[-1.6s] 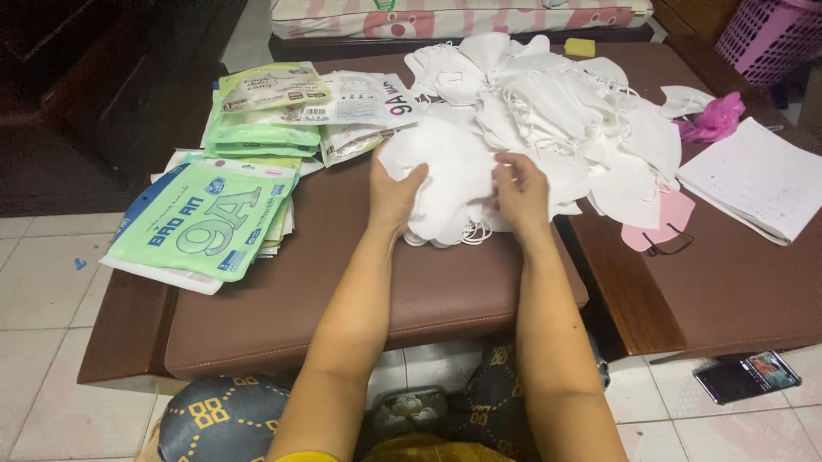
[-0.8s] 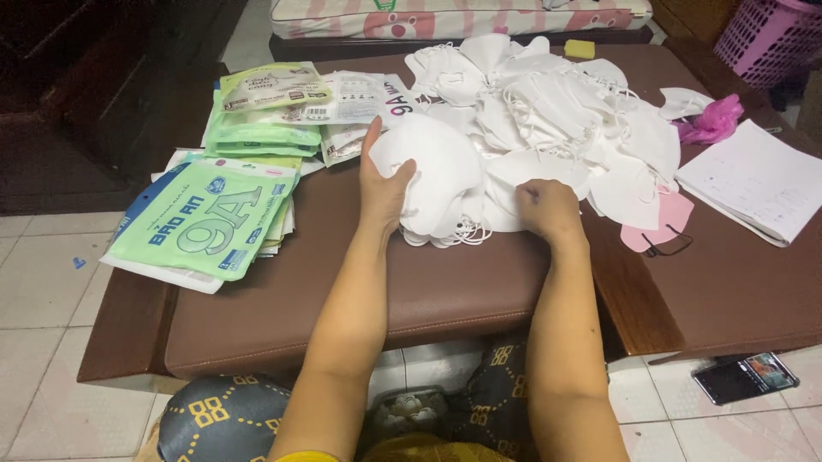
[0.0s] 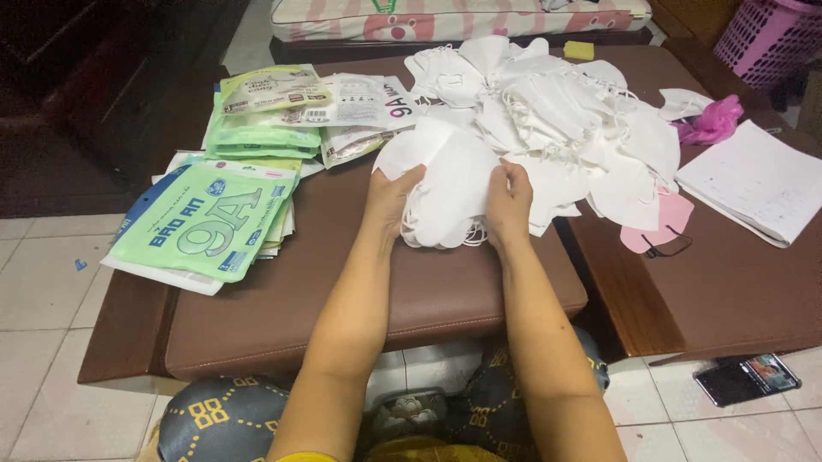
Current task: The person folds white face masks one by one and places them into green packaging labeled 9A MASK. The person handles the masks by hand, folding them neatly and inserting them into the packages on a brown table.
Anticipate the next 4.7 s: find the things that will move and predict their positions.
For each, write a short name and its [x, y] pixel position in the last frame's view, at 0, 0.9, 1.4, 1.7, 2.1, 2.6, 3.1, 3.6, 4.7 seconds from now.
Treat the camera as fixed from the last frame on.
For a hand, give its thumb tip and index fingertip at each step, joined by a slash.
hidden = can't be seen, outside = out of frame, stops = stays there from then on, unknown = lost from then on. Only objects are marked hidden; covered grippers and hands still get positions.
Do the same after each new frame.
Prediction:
stack of white face masks: [434, 177] [443, 173] [433, 163] [436, 163] [434, 164] [434, 172] [412, 154] [414, 156] [402, 155]
white face mask: [452, 180] [457, 173] [439, 160] [442, 162] [440, 162] hidden hidden hidden hidden
white face mask: hidden hidden [532, 179] [534, 181] [560, 137] [453, 180] [419, 157] [422, 159] hidden
left hand: [427, 164]/[412, 153] [454, 184]/[450, 161] [424, 171]/[419, 151] [426, 173]/[421, 153] [425, 162]/[421, 152] [442, 165]/[440, 162] [396, 158]/[399, 144] [400, 161]/[405, 148] [388, 147]/[379, 147]
right hand: [493, 169]/[488, 168] [481, 173]/[496, 157] [514, 218]/[516, 193] [522, 214]/[523, 203] [589, 156]/[587, 147] [499, 165]/[497, 161] [464, 199]/[485, 171] [468, 192]/[477, 183] [460, 200]/[476, 174]

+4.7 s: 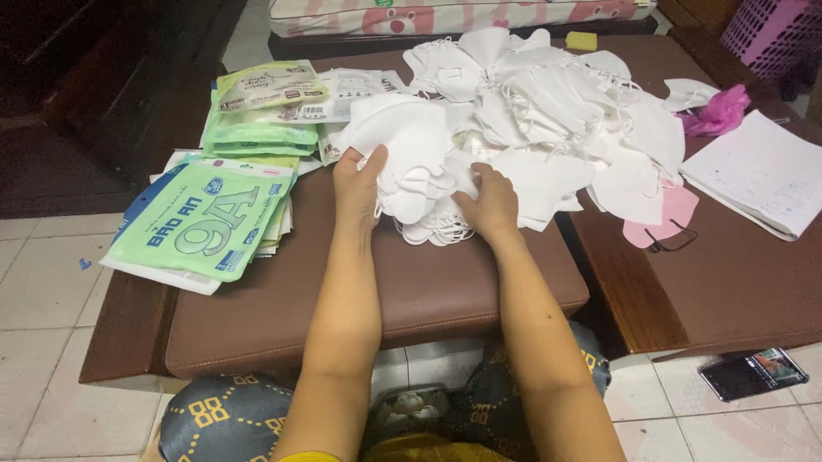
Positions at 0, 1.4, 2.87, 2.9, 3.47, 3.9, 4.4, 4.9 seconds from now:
stack of white face masks: [398, 150] [389, 144] [378, 142] [378, 142] [406, 156] [426, 177] [435, 177] [431, 172]
white face mask: hidden hidden [442, 181] [442, 181] [482, 146] [435, 171] [439, 167] hidden
left hand: [384, 142]/[376, 142] [368, 131]/[363, 130] [356, 133]/[349, 130] [357, 133]/[350, 131] [388, 149]/[356, 109] [401, 139]/[421, 150] [420, 160]/[413, 152] [419, 152]/[420, 141]
right hand: [459, 195]/[475, 168] [463, 191]/[483, 163] [449, 194]/[462, 170] [449, 194]/[462, 171] [484, 161]/[490, 147] [462, 175]/[462, 162] [485, 170]/[486, 156] [499, 201]/[504, 187]

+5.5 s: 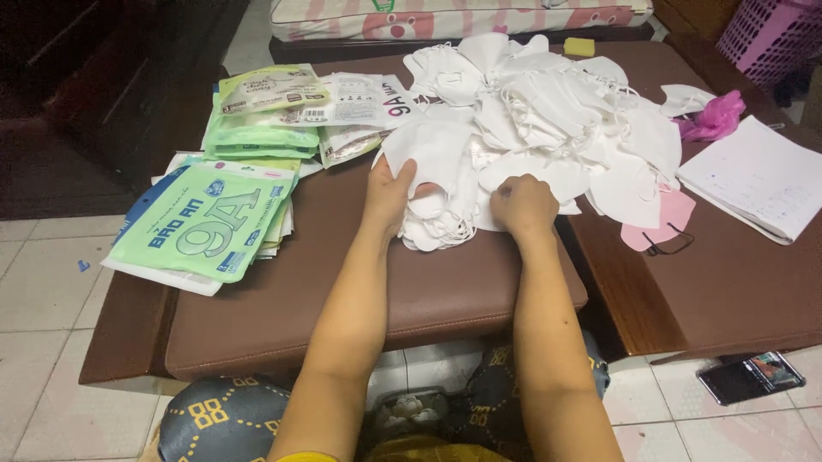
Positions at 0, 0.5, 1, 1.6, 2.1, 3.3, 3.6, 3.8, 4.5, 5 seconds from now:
stack of white face masks: [430, 175] [429, 175] [425, 175] [430, 177] [390, 154] [424, 177] [428, 182] [427, 182] [383, 156] [387, 159]
white face mask: [529, 177] [525, 180] [493, 182] [440, 172] [392, 149] hidden hidden hidden hidden hidden
white face mask: hidden hidden hidden hidden [450, 184] [430, 173] [432, 177] [431, 177] [384, 148] hidden
white face mask: hidden hidden hidden hidden hidden hidden hidden hidden [450, 182] [469, 175]
left hand: [413, 158]/[410, 145] [413, 158]/[410, 145] [412, 159]/[410, 146] [426, 165]/[417, 158] [379, 143]/[374, 138] [423, 153]/[416, 147] [434, 166]/[423, 159] [439, 176]/[423, 159] [386, 151]/[377, 133] [389, 153]/[377, 141]
right hand: [501, 197]/[505, 190] [514, 197]/[511, 191] [551, 154]/[549, 145] [508, 168]/[514, 152] [471, 178]/[479, 166] [450, 180]/[465, 161] [456, 158]/[477, 133] [448, 160]/[473, 129] [463, 189]/[480, 162] [496, 164]/[510, 152]

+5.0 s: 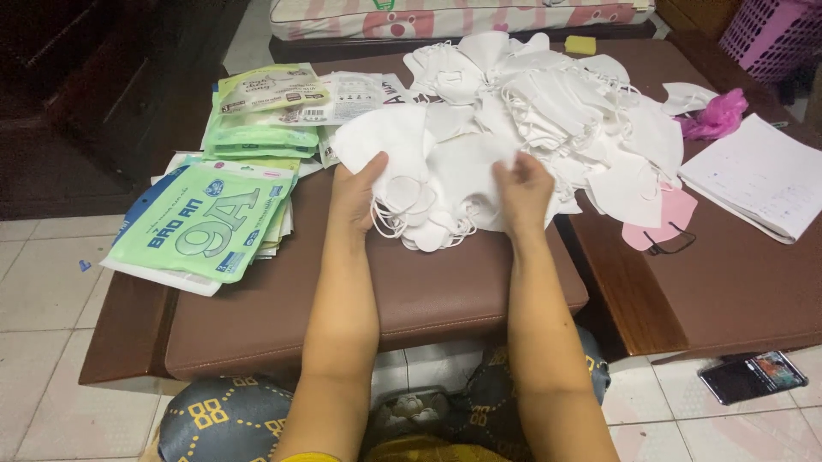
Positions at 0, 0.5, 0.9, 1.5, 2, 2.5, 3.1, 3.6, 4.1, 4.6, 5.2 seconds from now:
stack of white face masks: [388, 159] [428, 181] [406, 169] [395, 166] [403, 169] [427, 181] [417, 176] [428, 180] [373, 151] [375, 152] [385, 159]
white face mask: [470, 175] [440, 172] [409, 160] hidden hidden hidden hidden hidden hidden hidden hidden
white face mask: hidden hidden hidden [453, 181] [484, 162] [446, 180] [426, 174] hidden hidden hidden hidden
white face mask: hidden hidden hidden hidden hidden hidden [499, 147] [435, 174] [373, 140] hidden hidden
white face mask: hidden hidden hidden hidden hidden hidden hidden hidden [437, 191] [441, 190] [512, 157]
left hand: [390, 153]/[378, 141] [416, 147]/[415, 147] [403, 157]/[388, 147] [391, 150]/[378, 141] [403, 155]/[386, 147] [426, 162]/[416, 152] [414, 173]/[404, 153] [438, 168]/[417, 149] [364, 146]/[375, 136] [364, 147]/[373, 139] [383, 151]/[360, 135]
right hand: [498, 164]/[511, 151] [460, 167]/[469, 160] [462, 175]/[478, 159] [456, 191]/[482, 158] [516, 148]/[517, 148] [481, 161]/[488, 150] [536, 151]/[535, 150] [476, 163]/[478, 159] [435, 199]/[469, 161] [448, 199]/[477, 167] [550, 148]/[553, 143]

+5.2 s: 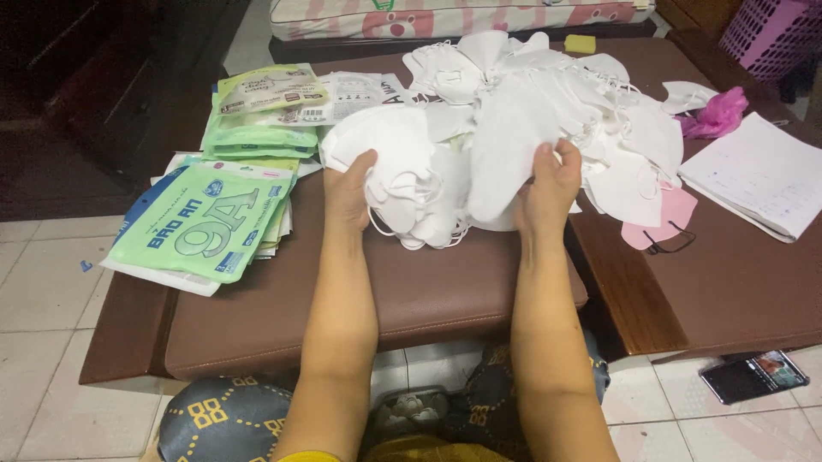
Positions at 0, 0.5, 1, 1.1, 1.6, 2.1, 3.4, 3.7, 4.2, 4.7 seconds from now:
stack of white face masks: [383, 159] [419, 182] [369, 150] [369, 150] [387, 157] [384, 155] [415, 173] [374, 149] [365, 150] [362, 148]
white face mask: [510, 157] [429, 182] [375, 148] [375, 148] [391, 152] hidden hidden hidden hidden hidden
white face mask: hidden hidden [438, 187] [439, 184] [473, 146] [391, 148] hidden hidden hidden hidden
white face mask: hidden hidden hidden hidden hidden [446, 190] [430, 167] [380, 144] [370, 145] [366, 142]
left hand: [381, 151]/[358, 134] [427, 169]/[411, 153] [361, 138]/[364, 131] [360, 139]/[363, 133] [383, 141]/[363, 133] [380, 144]/[363, 140] [408, 150]/[395, 144] [363, 142]/[376, 144] [354, 135]/[368, 134] [354, 136]/[342, 137]
right hand: [548, 147]/[551, 142] [468, 159]/[471, 157] [449, 189]/[467, 162] [448, 188]/[464, 170] [496, 149]/[501, 144] [453, 184]/[467, 165] [475, 161]/[472, 158] [480, 157]/[481, 152] [450, 188]/[469, 166] [500, 155]/[505, 152]

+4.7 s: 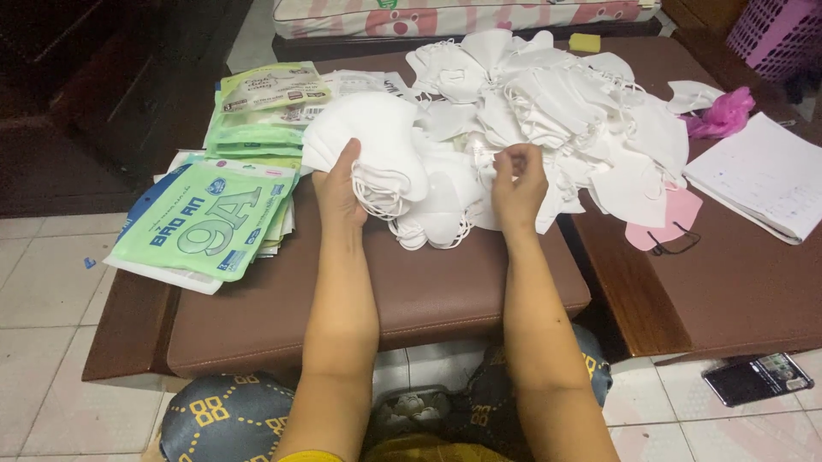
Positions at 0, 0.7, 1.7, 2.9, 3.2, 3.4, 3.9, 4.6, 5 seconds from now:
stack of white face masks: [366, 148] [373, 147] [351, 146] [396, 170] [425, 201] [430, 184] [419, 198] stops
white face mask: [450, 186] [471, 154] [353, 141] hidden hidden hidden hidden hidden hidden
small bunch of white face masks: hidden [435, 216] [430, 179] [484, 147] [490, 150] stops
left hand: [358, 136]/[346, 137] [366, 138]/[346, 138] [338, 138]/[347, 126] [391, 154]/[373, 140] [410, 163]/[389, 141] [395, 223]/[388, 183] [425, 227]/[411, 173] [424, 225]/[409, 172] [428, 214]/[412, 171]
right hand: [505, 156]/[510, 153] [516, 147]/[520, 141] [415, 229]/[422, 172] [465, 189]/[478, 128] [442, 200]/[444, 181] [438, 207]/[439, 192] [410, 238]/[416, 208] [413, 222]/[415, 196] [413, 223]/[420, 200]

